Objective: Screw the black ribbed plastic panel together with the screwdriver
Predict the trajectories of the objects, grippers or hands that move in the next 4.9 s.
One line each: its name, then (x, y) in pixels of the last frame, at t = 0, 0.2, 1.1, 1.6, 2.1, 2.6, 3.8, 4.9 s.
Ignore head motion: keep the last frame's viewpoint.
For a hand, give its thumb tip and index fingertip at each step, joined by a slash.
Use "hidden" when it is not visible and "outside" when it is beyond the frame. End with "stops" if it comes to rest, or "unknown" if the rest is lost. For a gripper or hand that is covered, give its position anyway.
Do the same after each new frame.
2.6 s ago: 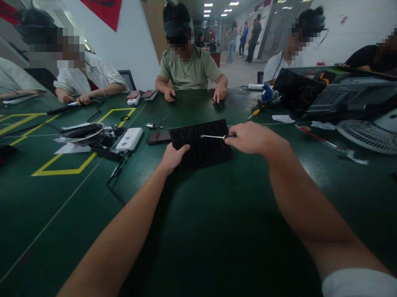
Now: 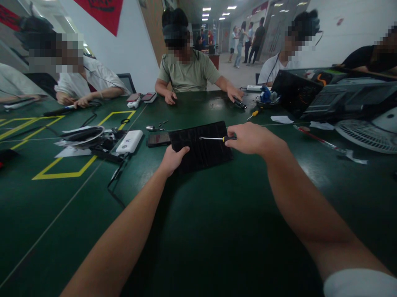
right hand: (227, 143)/(229, 141) (227, 142)/(229, 141) (225, 141)/(229, 143) (228, 144)/(230, 140) (232, 137)/(234, 135) (228, 137)/(232, 135) stops

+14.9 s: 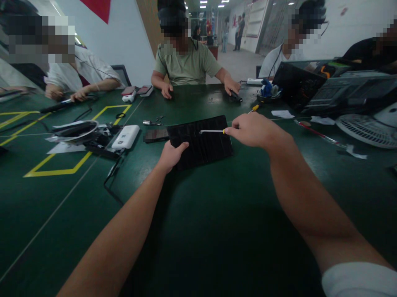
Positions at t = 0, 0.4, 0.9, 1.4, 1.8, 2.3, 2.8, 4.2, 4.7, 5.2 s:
right hand: (225, 130)/(232, 135) (228, 138)/(231, 132) (227, 135)/(231, 134) (225, 133)/(232, 137) (229, 138)/(231, 135) (228, 132)/(231, 133) (228, 132)/(230, 132) (228, 136)/(230, 132) stops

